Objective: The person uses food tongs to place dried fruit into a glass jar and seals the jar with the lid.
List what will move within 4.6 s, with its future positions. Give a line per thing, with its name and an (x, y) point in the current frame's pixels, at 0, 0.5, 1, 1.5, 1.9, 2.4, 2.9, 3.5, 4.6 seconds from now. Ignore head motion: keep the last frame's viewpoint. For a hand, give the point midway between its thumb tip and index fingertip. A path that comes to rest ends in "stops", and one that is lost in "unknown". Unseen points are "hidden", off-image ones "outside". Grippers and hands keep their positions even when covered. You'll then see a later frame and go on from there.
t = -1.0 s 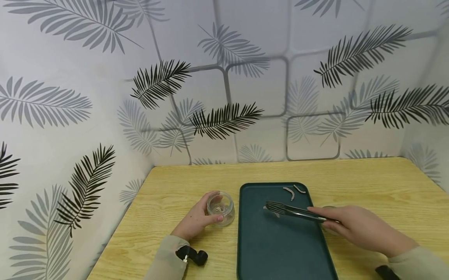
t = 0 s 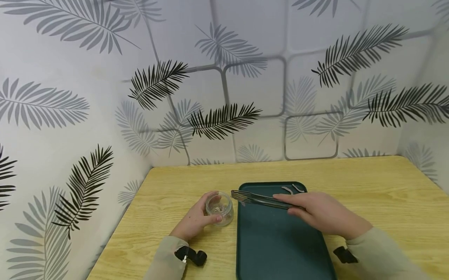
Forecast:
metal food tongs: (273, 202) (262, 199) (258, 199) (269, 200) (284, 200) (299, 198) (312, 197) (317, 197) (316, 198)
dried fruit strip: (239, 200) (227, 195) hidden hidden hidden hidden hidden hidden hidden
right hand: (276, 200) (265, 197) (261, 196) (270, 198) (283, 198) (298, 196) (308, 193) (312, 194) (312, 195)

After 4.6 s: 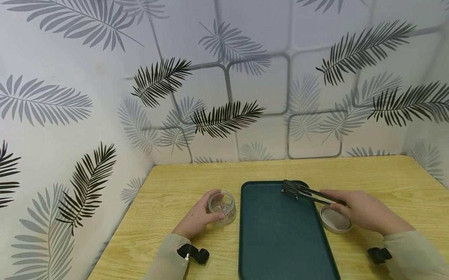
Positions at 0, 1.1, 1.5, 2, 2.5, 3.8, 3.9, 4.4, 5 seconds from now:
metal food tongs: (319, 197) (315, 195) (300, 193) (276, 198) (263, 199) (281, 199) (285, 198) (299, 198) (320, 197)
dried fruit strip: (291, 192) (286, 188) (270, 187) (243, 193) (230, 195) hidden hidden hidden hidden
right hand: (316, 194) (315, 193) (302, 193) (279, 196) (266, 196) (279, 196) (282, 195) (297, 196) (316, 195)

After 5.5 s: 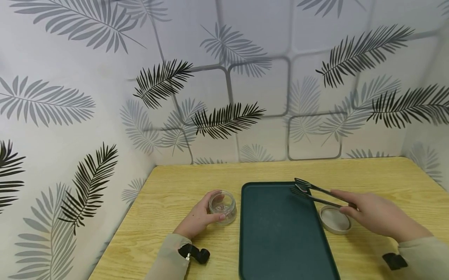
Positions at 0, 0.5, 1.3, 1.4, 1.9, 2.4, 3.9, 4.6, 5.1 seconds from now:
metal food tongs: (331, 199) (328, 200) (312, 199) (307, 200) (283, 201) (269, 202) (274, 199) (316, 194) (347, 194)
dried fruit strip: (301, 189) (300, 191) (281, 193) (276, 194) (249, 194) (233, 198) hidden hidden hidden
right hand: (325, 197) (322, 198) (309, 198) (305, 199) (281, 199) (267, 200) (274, 195) (311, 192) (340, 189)

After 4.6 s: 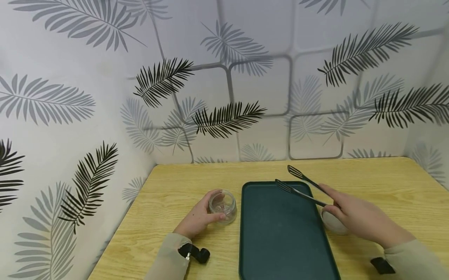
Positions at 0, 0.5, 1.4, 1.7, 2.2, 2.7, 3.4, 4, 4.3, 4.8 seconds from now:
metal food tongs: (317, 194) (348, 195) (370, 200) stops
white round jar lid: (335, 222) (335, 222) (335, 222) (335, 222) (335, 222) (335, 222) (338, 219) (331, 213) (329, 212) (318, 207)
right hand: (312, 192) (341, 190) (364, 201) (359, 195) (332, 199) (328, 208) (329, 212) (319, 205) (317, 203) (307, 198)

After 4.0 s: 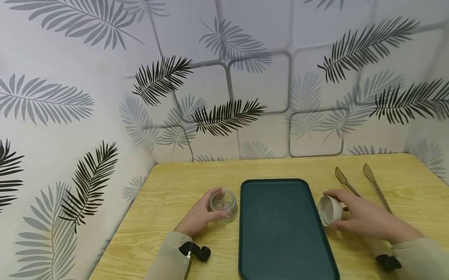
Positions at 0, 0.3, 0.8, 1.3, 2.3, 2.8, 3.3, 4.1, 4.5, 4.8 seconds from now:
white round jar lid: (330, 211) (330, 209) (318, 206) (300, 200) (259, 203) (238, 203) (234, 203) stops
right hand: (319, 203) (318, 200) (307, 195) (289, 191) (253, 196) (234, 196) (229, 196) (229, 199) (231, 192) (227, 196)

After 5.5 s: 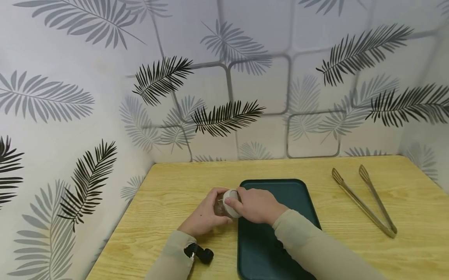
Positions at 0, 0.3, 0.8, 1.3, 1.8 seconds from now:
white round jar lid: (233, 203) (233, 202) (232, 203) (227, 200) (223, 202)

